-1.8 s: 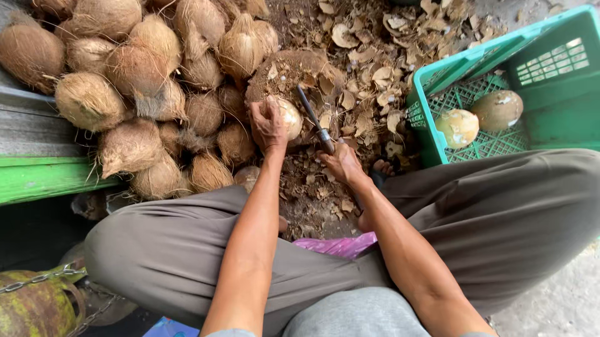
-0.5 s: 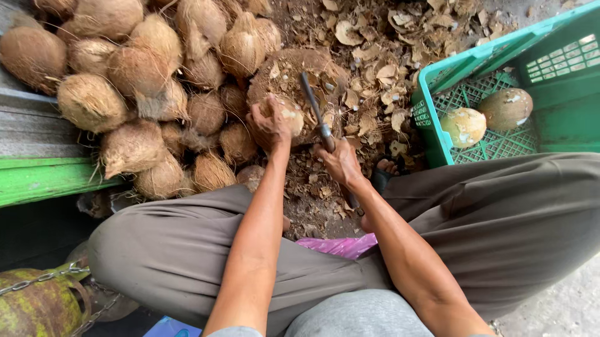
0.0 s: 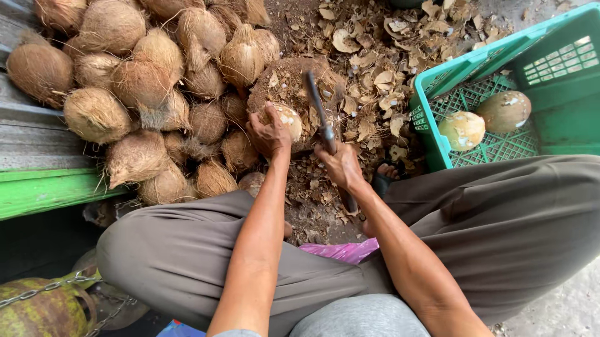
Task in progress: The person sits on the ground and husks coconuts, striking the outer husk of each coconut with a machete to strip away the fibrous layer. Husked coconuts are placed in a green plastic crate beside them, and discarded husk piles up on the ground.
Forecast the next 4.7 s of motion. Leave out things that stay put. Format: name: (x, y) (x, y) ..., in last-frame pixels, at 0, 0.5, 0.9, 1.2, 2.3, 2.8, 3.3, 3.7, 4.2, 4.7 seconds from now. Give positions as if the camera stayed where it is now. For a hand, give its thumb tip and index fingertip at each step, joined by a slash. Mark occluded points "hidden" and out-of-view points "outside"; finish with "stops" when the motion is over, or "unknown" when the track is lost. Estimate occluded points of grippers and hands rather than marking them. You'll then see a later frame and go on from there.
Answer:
machete with wooden handle: (328, 133) (329, 130) (330, 131) (329, 120) (325, 120) (330, 117) (326, 115) (318, 121) (329, 121) (320, 131)
left hand: (269, 103)/(264, 117) (269, 107)/(260, 114) (259, 100)/(260, 106) (265, 95)/(273, 104) (269, 101)/(275, 113) (268, 101)/(274, 113) (289, 99)/(274, 109) (266, 98)/(274, 104) (264, 100)/(271, 101) (269, 102)/(266, 100)
right hand: (320, 150)/(333, 161) (322, 150)/(330, 158) (321, 146)/(332, 154) (318, 136)/(329, 148) (314, 134)/(325, 148) (315, 130)/(323, 145) (315, 133)/(328, 144) (311, 137)/(324, 150) (320, 139)/(333, 151) (316, 150)/(322, 159)

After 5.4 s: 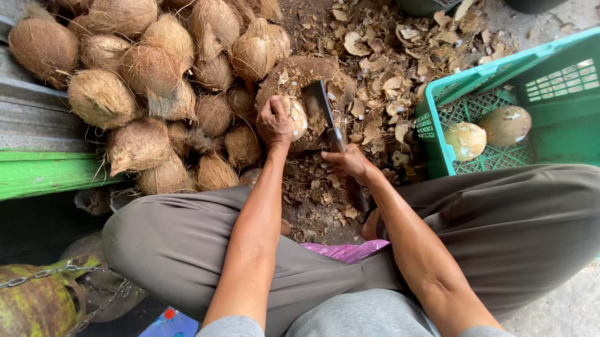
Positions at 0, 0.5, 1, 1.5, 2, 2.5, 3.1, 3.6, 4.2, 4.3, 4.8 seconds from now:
machete with wooden handle: (335, 136) (336, 124) (327, 126) (326, 129) (319, 131) (320, 136) (319, 133) (312, 142) (319, 136) (317, 135) (318, 140)
left hand: (275, 95)/(284, 101) (280, 92)/(280, 102) (261, 96)/(268, 107) (263, 93)/(267, 101) (265, 93)/(271, 101) (264, 91)/(268, 101) (263, 92)/(261, 103) (261, 98)/(254, 111) (260, 94)/(261, 106) (262, 96)/(261, 109) (255, 96)/(258, 104)
right hand: (321, 157)/(331, 161) (320, 138)/(327, 150) (316, 143)/(325, 155) (315, 146)/(326, 159) (310, 155)/(318, 161) (312, 154)/(324, 166) (313, 146)/(321, 160) (312, 152)/(321, 164) (317, 148)/(321, 159) (313, 145)/(322, 160) (313, 157)/(316, 165)

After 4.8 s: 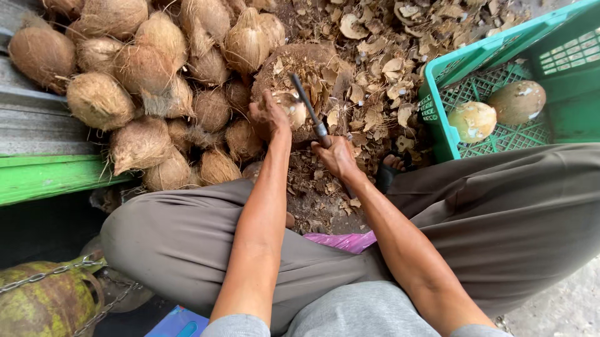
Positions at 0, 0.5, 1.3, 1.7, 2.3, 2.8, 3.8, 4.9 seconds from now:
machete with wooden handle: (321, 130) (318, 134) (320, 134) (317, 136) (322, 128) (357, 90) (336, 110) (326, 129)
left hand: (255, 88)/(259, 97) (262, 90)/(250, 103) (264, 91)/(261, 103) (264, 90)/(252, 108) (268, 84)/(261, 97) (294, 95)/(254, 91) (272, 84)/(278, 83) (269, 87)/(282, 90)
right hand: (316, 147)/(320, 156) (316, 138)/(322, 152) (315, 146)/(323, 156) (316, 147)/(317, 158) (319, 149)/(323, 156) (343, 109)/(349, 117) (331, 124)/(341, 133) (328, 138)/(331, 146)

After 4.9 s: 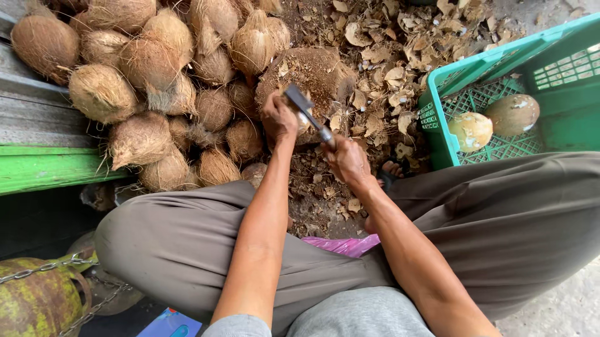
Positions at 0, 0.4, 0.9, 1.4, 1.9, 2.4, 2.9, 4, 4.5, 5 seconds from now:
machete with wooden handle: (325, 134) (327, 130) (336, 120) (334, 114) (335, 114) (331, 121) (331, 114) (315, 136) (317, 133) (323, 131)
left hand: (270, 90)/(283, 94) (273, 94)/(280, 100) (287, 89)/(285, 93) (271, 91)/(277, 99) (271, 96)/(276, 103) (273, 95)/(278, 104) (272, 98)/(277, 105) (265, 99)/(274, 108) (271, 101)/(273, 105) (271, 89)/(275, 104)
right hand: (327, 142)/(329, 151) (327, 141)/(332, 153) (326, 132)/(337, 147) (320, 129)/(327, 143) (316, 129)/(325, 146) (311, 136)/(316, 146) (316, 127)/(324, 143) (309, 148)/(316, 159) (313, 147)/(320, 160) (309, 147)/(322, 157)

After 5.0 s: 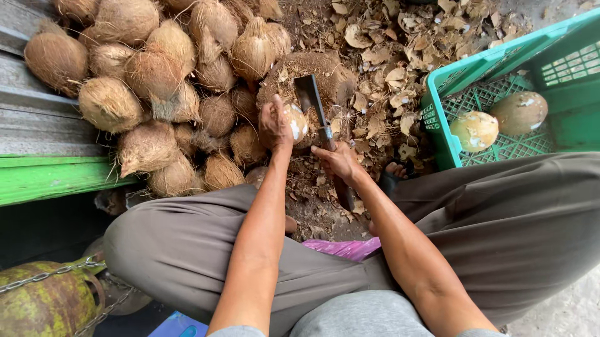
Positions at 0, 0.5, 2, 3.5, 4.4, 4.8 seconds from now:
machete with wooden handle: (326, 133) (325, 139) (328, 137) (324, 136) (339, 123) (326, 130)
left hand: (274, 93)/(278, 107) (275, 98)/(281, 109) (287, 103)/(289, 104) (278, 105)/(275, 113) (281, 95)/(271, 95) (272, 100)/(260, 111)
right hand: (313, 149)/(326, 159) (318, 148)/(326, 159) (326, 153)/(334, 159) (319, 148)/(325, 160) (335, 145)/(337, 147) (320, 145)/(325, 154)

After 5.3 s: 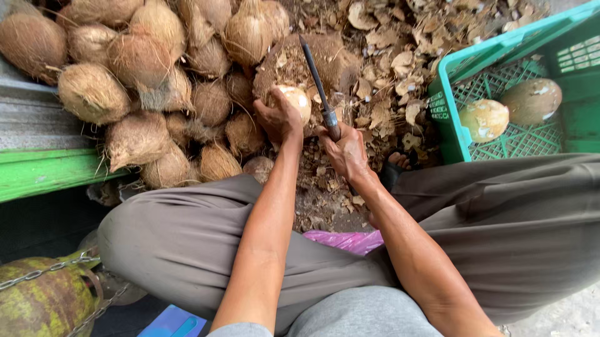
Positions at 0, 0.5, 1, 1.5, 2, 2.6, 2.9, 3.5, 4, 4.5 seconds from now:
machete with wooden handle: (330, 119) (328, 123) (336, 120) (327, 123) (332, 121) (345, 99) (332, 117) (348, 98) (347, 105) (345, 98)
left hand: (273, 86)/(259, 97) (279, 85)/(261, 97) (283, 87)/(274, 94) (282, 90)/(275, 94) (276, 90)/(271, 94) (280, 77)/(282, 80) (281, 78)/(279, 80) (278, 83)/(285, 95) (277, 89)/(282, 101) (278, 77)/(275, 91)
right hand: (324, 133)/(328, 147) (323, 133)/(329, 147) (327, 140)/(341, 147) (319, 137)/(328, 147) (320, 139)/(329, 146) (333, 117)/(340, 126) (322, 128)/(329, 139) (329, 117)/(332, 130) (326, 114)/(328, 126) (328, 111)/(338, 125)

